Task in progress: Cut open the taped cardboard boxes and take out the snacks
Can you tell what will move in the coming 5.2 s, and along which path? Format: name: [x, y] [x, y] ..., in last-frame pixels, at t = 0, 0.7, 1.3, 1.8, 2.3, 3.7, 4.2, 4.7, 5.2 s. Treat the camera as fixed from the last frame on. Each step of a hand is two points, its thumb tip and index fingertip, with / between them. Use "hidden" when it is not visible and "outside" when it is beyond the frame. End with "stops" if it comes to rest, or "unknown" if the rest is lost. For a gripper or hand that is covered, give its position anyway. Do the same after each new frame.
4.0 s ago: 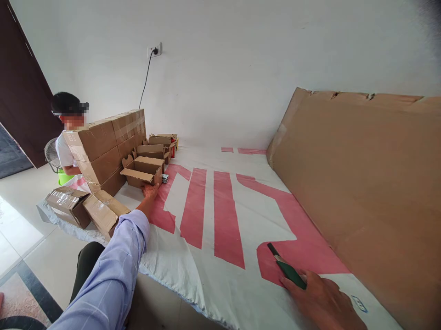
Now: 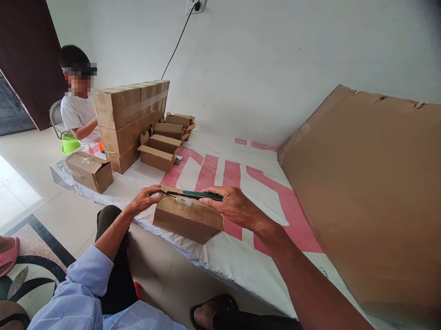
brown cardboard box: [187, 216] [188, 215] [187, 214] [186, 211] [187, 206] [184, 214] stops
green-handled knife: [200, 194] [197, 191] [196, 191] [253, 203] [278, 247] [288, 260] stops
left hand: [167, 201]/[170, 193] [167, 200]/[171, 192] [166, 199]/[168, 193] [166, 198]/[170, 186] [165, 209]/[171, 179] [171, 208]/[171, 186] [158, 196]/[152, 179] [167, 211]/[162, 197] [171, 217]/[165, 195]
right hand: [201, 198]/[198, 202] [199, 195]/[196, 198] [196, 193]/[197, 199] [242, 204]/[243, 209] [279, 256]/[280, 250] [204, 216]/[211, 195] [234, 218]/[235, 207] [198, 216]/[197, 212] [191, 217]/[191, 217]

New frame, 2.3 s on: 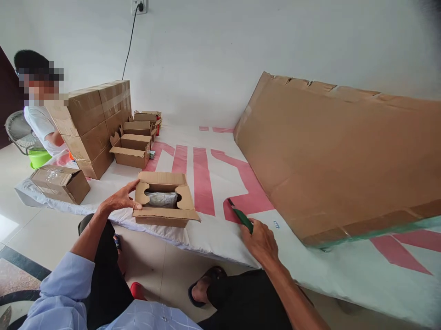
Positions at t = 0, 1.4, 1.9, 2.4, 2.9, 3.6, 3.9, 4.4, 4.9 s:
brown cardboard box: [164, 201] [164, 208] stops
green-handled knife: [242, 217] [246, 227] stops
white snack pouch: [163, 198] [163, 198] [163, 198] [163, 198] [154, 207] [163, 181] [163, 175] [163, 170] [169, 163]
left hand: [142, 208]/[144, 179] [148, 206]/[146, 185] [134, 197]/[126, 182] [145, 210]/[139, 198] [149, 215]/[141, 195] [152, 194]/[145, 178] [148, 177]/[145, 168] [152, 158]/[151, 159] [161, 183]/[162, 168]
right hand: [244, 225]/[245, 220] [179, 206]/[182, 186] [203, 202]/[203, 192] [175, 208]/[173, 204] [168, 210]/[168, 210] [181, 172]/[184, 180] [182, 168]/[184, 174] [179, 170]/[177, 177] [176, 169]/[174, 171]

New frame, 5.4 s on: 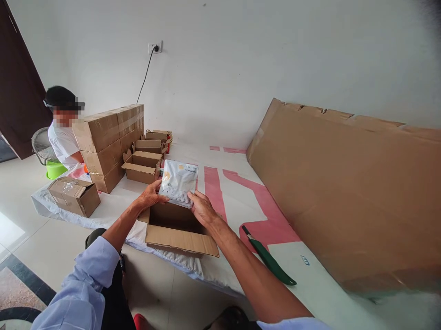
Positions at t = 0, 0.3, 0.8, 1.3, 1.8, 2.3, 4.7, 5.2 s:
brown cardboard box: [178, 229] [178, 229] [178, 229] [178, 229] [180, 229] [149, 226] [142, 192] [136, 189]
white snack pouch: [178, 182] [178, 182] [176, 180] [174, 179] [191, 173] [159, 187] hidden hidden
left hand: [170, 202]/[171, 184] [170, 200]/[171, 183] [168, 197]/[167, 181] [171, 198]/[166, 181] [159, 251]/[165, 243] [123, 235]/[129, 237] [147, 216]/[136, 209] [145, 208]/[136, 201]
right hand: [185, 191]/[188, 195] [184, 190]/[189, 196] [182, 190]/[185, 194] [178, 193]/[182, 194] [202, 182]/[205, 186] [170, 188]/[176, 192] unknown

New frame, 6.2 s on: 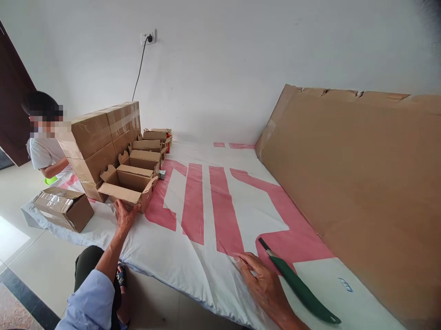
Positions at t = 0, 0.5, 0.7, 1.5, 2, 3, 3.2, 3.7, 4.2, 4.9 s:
brown cardboard box: [128, 187] [137, 183] [142, 180] [149, 171] [146, 171] [136, 187] stops
brown cardboard box with clear tape: [63, 208] [63, 208] [63, 208] [63, 208] [63, 208] [63, 208] [63, 208] [63, 208] [123, 222] [180, 242]
left hand: [138, 205]/[126, 202] [139, 201]/[127, 196] [143, 196]/[130, 191] [149, 185]/[135, 178] [147, 183]/[133, 175] unknown

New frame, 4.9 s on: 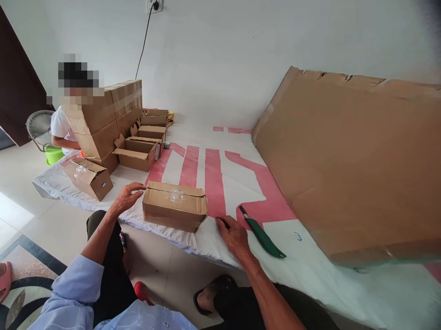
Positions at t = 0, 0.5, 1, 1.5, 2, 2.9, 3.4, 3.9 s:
brown cardboard box with clear tape: [174, 206] [176, 204] [163, 204] [171, 208] [174, 208] [173, 209] [179, 210] [179, 210]
left hand: [142, 193]/[148, 191] [154, 189]/[153, 187] [152, 196]/[154, 187] [151, 200]/[153, 187] [152, 205]/[156, 188] [152, 216]/[159, 187] [163, 203]/[162, 194] [150, 194]/[153, 178]
right hand: [218, 220]/[215, 221] [203, 212]/[197, 205] [198, 207]/[189, 200] [222, 221]/[218, 220] [207, 209]/[203, 201] [189, 216]/[184, 213] [197, 200]/[191, 196] [258, 236]/[264, 239]

